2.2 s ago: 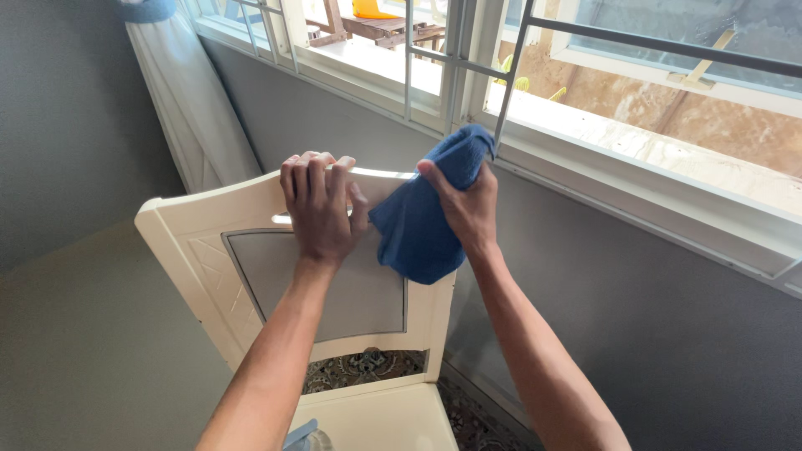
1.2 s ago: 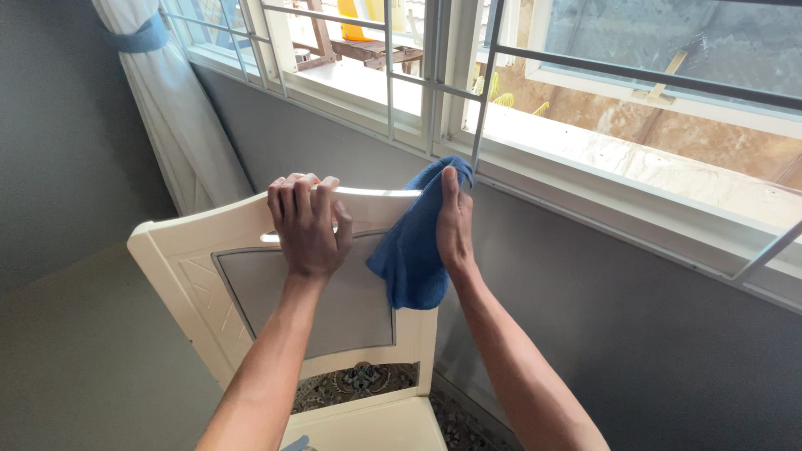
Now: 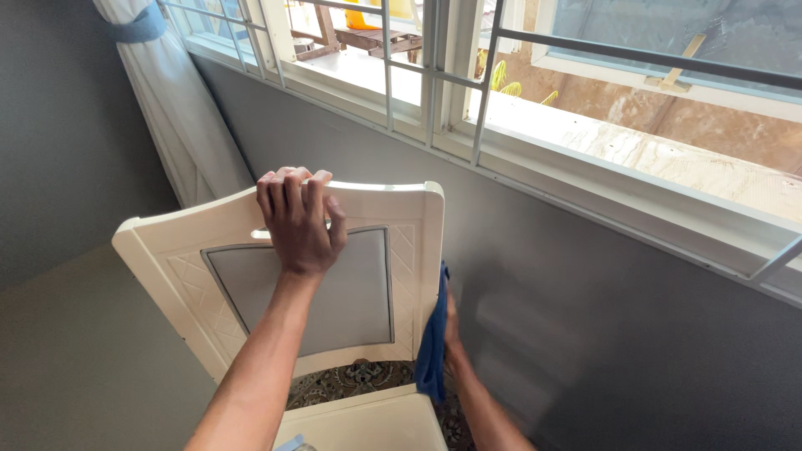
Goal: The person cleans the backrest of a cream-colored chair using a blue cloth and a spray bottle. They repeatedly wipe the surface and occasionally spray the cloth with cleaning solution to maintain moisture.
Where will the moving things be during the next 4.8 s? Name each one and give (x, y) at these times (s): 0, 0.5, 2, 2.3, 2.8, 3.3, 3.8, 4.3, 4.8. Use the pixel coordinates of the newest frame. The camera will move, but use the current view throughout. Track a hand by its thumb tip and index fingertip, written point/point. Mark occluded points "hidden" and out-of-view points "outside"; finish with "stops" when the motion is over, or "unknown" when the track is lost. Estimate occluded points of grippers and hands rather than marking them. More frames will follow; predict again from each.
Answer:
blue cloth: (432, 341) (420, 330) (423, 254) (419, 275) (426, 360) (438, 253) (425, 380) (438, 222) (425, 377)
cream-colored chair: (311, 298) (308, 296) (304, 301) (298, 303) stops
right hand: (446, 288)/(429, 279) (448, 282)/(427, 297) (456, 186)/(431, 211) (461, 225)/(428, 228) (449, 314)/(430, 314) (459, 204)/(431, 201) (437, 321)/(422, 325) (454, 179)/(426, 200) (441, 318)/(428, 314)

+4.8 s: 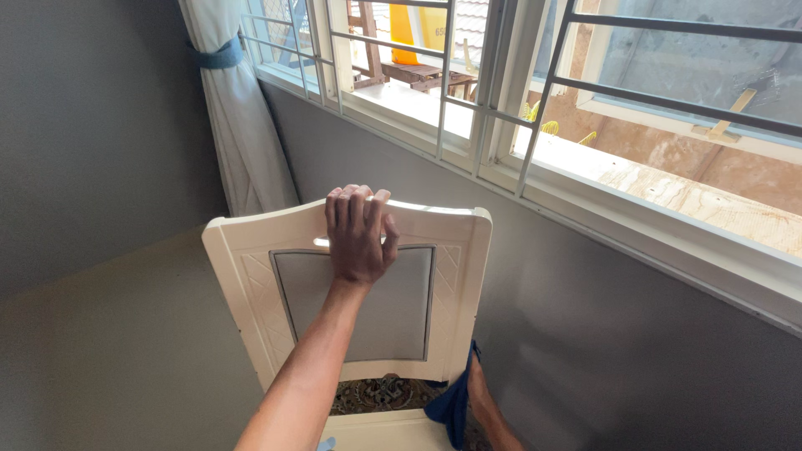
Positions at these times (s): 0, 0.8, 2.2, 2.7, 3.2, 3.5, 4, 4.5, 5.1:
blue cloth: (452, 402) (486, 232) (421, 242) (300, 248) (432, 243) (407, 243) (459, 250) (384, 249) (380, 238)
cream-colored chair: (355, 307) (351, 307) (358, 305) (360, 305) (345, 306) (365, 313) (384, 309) (393, 305) (353, 305)
left hand: (390, 214)/(383, 194) (398, 209)/(381, 182) (458, 226)/(435, 192) (294, 227)/(272, 192) (465, 239)/(451, 195) (410, 224)/(379, 201) (467, 225)/(443, 202) (427, 212)/(409, 211) (337, 182)/(325, 196)
right hand: (473, 344)/(459, 339) (389, 215)/(411, 201) (451, 194)/(446, 201) (450, 192)/(439, 199) (454, 193)/(437, 187) (435, 231)/(432, 199) (461, 188)/(449, 186) (407, 200)/(405, 203) (413, 182)/(423, 196)

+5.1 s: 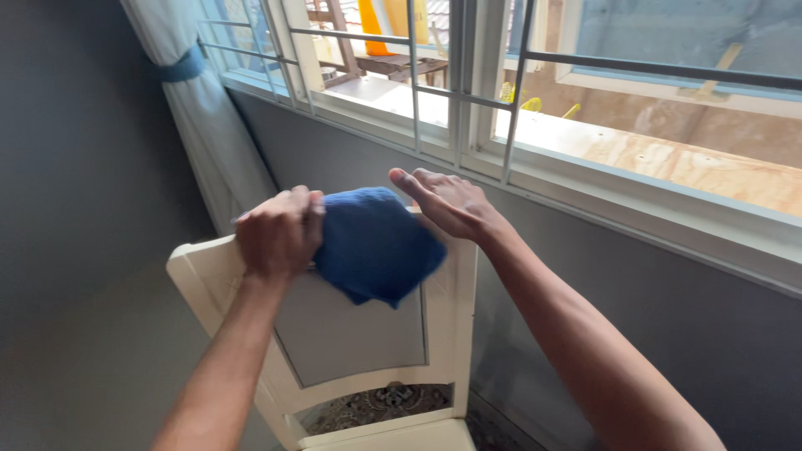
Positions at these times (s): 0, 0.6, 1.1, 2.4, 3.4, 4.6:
blue cloth: (370, 244) (434, 261) (305, 258) (352, 264) (241, 285) (270, 270)
cream-colored chair: (351, 319) (347, 323) (350, 321) (347, 337) (348, 328) (354, 325)
left hand: (314, 191)/(304, 207) (423, 203)/(408, 206) (227, 214)/(233, 234) (342, 206)/(329, 198) (213, 251)/(199, 229) (270, 246)/(248, 228)
right hand: (397, 180)/(411, 192) (411, 171)/(414, 176) (409, 172)/(426, 206) (409, 175)/(424, 190) (413, 171)/(427, 206) (414, 169)/(426, 208)

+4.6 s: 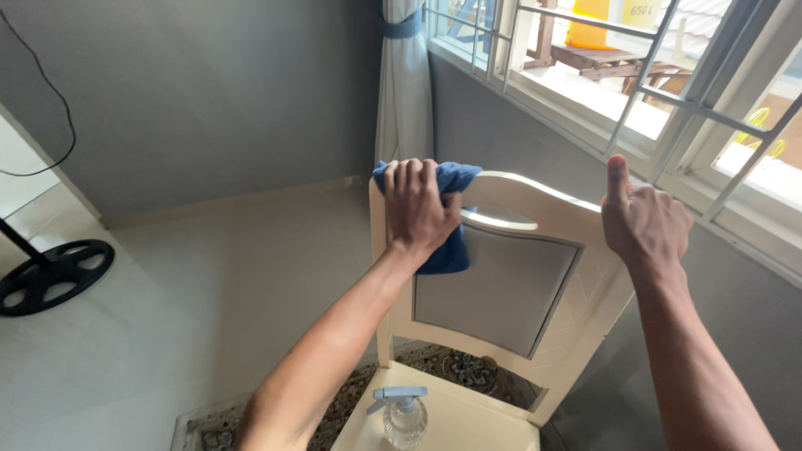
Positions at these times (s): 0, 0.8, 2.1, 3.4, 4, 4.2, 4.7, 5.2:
blue cloth: (439, 213) (476, 217) (588, 242) (550, 363) (578, 372) (574, 381) (566, 370) (550, 340)
cream-colored chair: (489, 291) (486, 291) (478, 285) (463, 279) stops
left hand: (446, 193)/(435, 171) (484, 200)/(480, 169) (597, 170)/(555, 171) (569, 238)/(564, 198) (576, 334)/(590, 316) (582, 331)/(588, 324) (562, 340)/(574, 317) (582, 294)/(600, 275)
right hand: (618, 164)/(605, 210) (656, 180)/(627, 200) (662, 227)/(659, 216) (646, 269)/(599, 268) (665, 274)/(612, 259) (666, 298)/(629, 271) (608, 321)/(608, 318) (554, 325)/(580, 305)

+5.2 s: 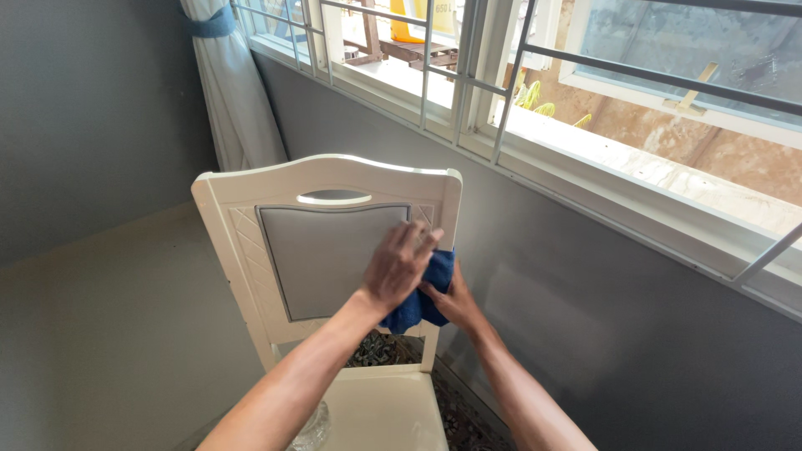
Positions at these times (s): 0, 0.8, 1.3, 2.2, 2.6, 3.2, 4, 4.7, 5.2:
blue cloth: (420, 297) (406, 293) (407, 293) (412, 296) (421, 279) (401, 283) (409, 215) (415, 341) (409, 280)
cream-colored chair: (336, 266) (340, 269) (342, 269) (342, 267) (342, 268) (336, 284) stops
left hand: (427, 248)/(434, 229) (330, 186)/(299, 172) (335, 192)/(303, 172) (286, 187)/(241, 186) (282, 193)/(228, 207) (294, 187)/(236, 225) (321, 158)/(299, 189) stops
right hand: (420, 284)/(436, 261) (416, 282)/(428, 266) (418, 285)/(428, 267) (425, 285)/(423, 274) (435, 259)/(434, 249) (422, 271)/(432, 263) (426, 192)/(433, 187) (426, 323)/(424, 320) (425, 256)/(426, 252)

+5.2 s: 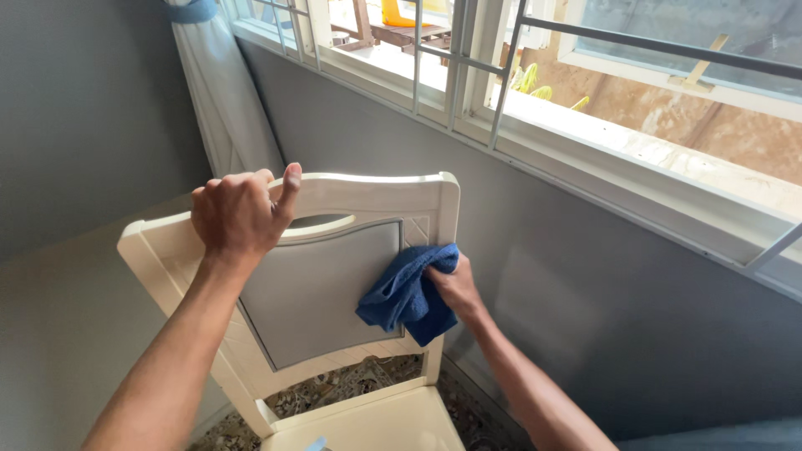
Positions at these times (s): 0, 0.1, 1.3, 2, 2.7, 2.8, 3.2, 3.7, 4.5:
blue cloth: (407, 293) (408, 302) (410, 344) (418, 271) (406, 337) (406, 286) (386, 266) (383, 224) (287, 212)
left hand: (293, 166)/(269, 205) (297, 167)/(272, 199) (260, 210)/(206, 221) (255, 209)/(203, 226) (255, 211)/(198, 230) (255, 210)/(199, 231) (256, 215)/(204, 229) (251, 212)/(200, 235) (270, 199)/(211, 165)
right hand: (425, 266)/(426, 261) (422, 279)/(420, 273) (420, 322)/(430, 301) (433, 238)/(446, 218) (422, 311)/(433, 291) (416, 255)/(447, 222) (418, 241)/(446, 215) (385, 179)/(405, 138) (284, 152)/(280, 124)

